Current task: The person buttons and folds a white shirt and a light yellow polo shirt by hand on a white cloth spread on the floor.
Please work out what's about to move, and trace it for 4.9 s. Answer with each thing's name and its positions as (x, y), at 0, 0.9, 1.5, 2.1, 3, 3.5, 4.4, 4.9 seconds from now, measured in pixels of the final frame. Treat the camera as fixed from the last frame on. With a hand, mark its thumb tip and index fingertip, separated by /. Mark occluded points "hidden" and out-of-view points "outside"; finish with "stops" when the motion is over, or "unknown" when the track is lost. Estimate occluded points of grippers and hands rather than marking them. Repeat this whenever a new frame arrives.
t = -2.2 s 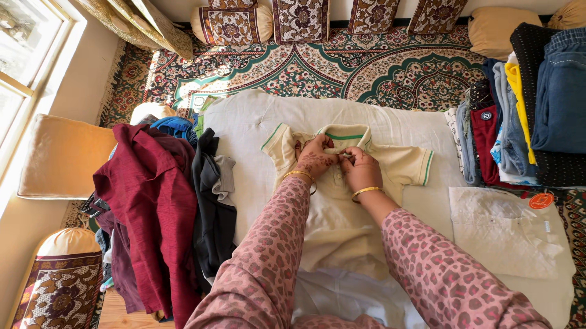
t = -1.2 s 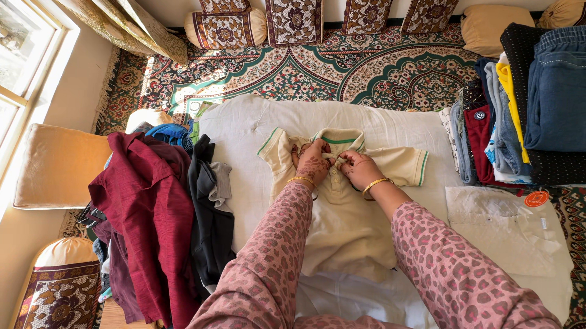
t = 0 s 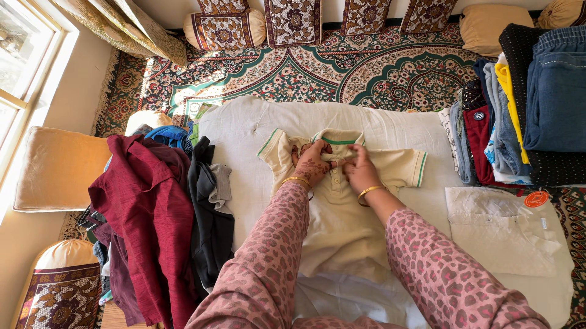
light yellow polo shirt with green trim: (341, 205) (336, 201) (335, 197) (396, 102) (306, 162) (308, 174) (306, 172) (311, 171)
left hand: (339, 164)/(330, 150) (321, 156)/(320, 139) (294, 139)/(298, 134) (342, 27)/outside (290, 170)/(281, 145) (305, 195)/(296, 163) (306, 197)/(297, 165) (309, 192)/(297, 163)
right hand: (349, 165)/(350, 151) (336, 160)/(332, 148) (362, 153)/(373, 145) (435, 161)/(432, 125) (363, 192)/(385, 180) (363, 147)/(379, 137) (316, 148)/(320, 129) (301, 189)/(311, 159)

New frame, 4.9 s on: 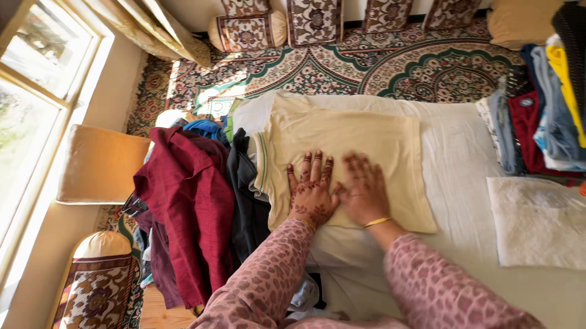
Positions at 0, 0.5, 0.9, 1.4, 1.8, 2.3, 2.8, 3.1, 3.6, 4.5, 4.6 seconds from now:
light yellow polo shirt with green trim: (343, 166) (338, 169) (337, 169) (336, 164) (337, 150) (338, 152) stops
left hand: (341, 188)/(330, 159) (316, 206)/(330, 170) (266, 237)/(306, 214) (269, 201)/(287, 194) (275, 165)/(279, 158) (309, 177)/(313, 158) (327, 188)/(316, 157) (300, 185)/(298, 162) (280, 176)/(287, 168) (282, 115)/(282, 111) (285, 109)/(276, 103)
right hand: (333, 184)/(344, 155) (379, 219)/(388, 175) (420, 232)/(406, 208) (424, 200)/(419, 189) (412, 171)/(418, 172) (384, 180)/(391, 156) (377, 192)/(387, 165) (391, 174)/(403, 155) (286, 156)/(293, 131) (392, 132)/(387, 109) (399, 131)/(397, 106)

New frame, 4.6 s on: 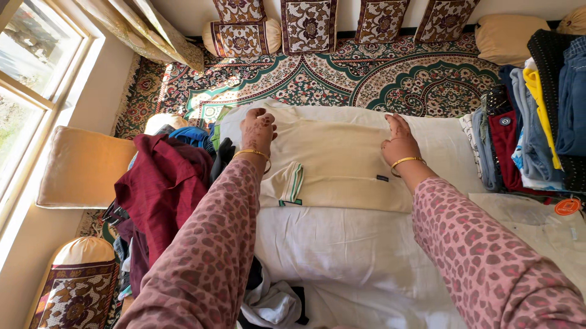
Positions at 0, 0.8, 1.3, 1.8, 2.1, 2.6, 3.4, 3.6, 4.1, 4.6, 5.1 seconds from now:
light yellow polo shirt with green trim: (330, 164) (328, 172) (326, 174) (335, 171) (336, 173) (337, 172) (339, 171) (335, 172) (326, 172) (342, 170) (370, 164)
left hand: (272, 119)/(265, 113) (265, 136)/(272, 128) (269, 157)/(272, 151) (277, 170)/(283, 159) (279, 169)/(275, 156) (274, 165)/(277, 169) (261, 142)/(259, 145) (261, 150)/(238, 133) (256, 152)/(249, 143) (308, 129)/(297, 120) (361, 164)/(352, 145)
right hand: (386, 143)/(384, 118) (395, 155)/(397, 150) (393, 163)/(387, 158) (289, 147)/(305, 136) (287, 168)/(289, 163) (301, 155)/(306, 163) (301, 165)/(305, 150) (294, 171)/(286, 149) (252, 205)/(273, 151) (284, 182)/(306, 137) (396, 182)/(398, 171)

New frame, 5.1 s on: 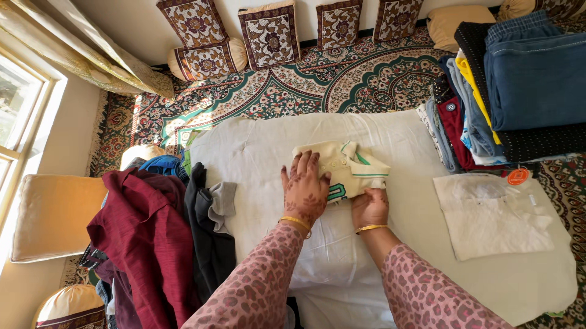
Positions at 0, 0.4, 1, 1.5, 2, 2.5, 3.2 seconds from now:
left hand: (328, 172)/(317, 154) (332, 193)/(326, 166) (336, 200)/(321, 163) (339, 201)/(315, 161) stops
right hand: (368, 183)/(368, 171) (376, 181)/(376, 174) (358, 154)/(373, 153) (367, 144)/(370, 146) (370, 147)/(374, 137) (381, 198)/(384, 202) (389, 207)/(398, 201)

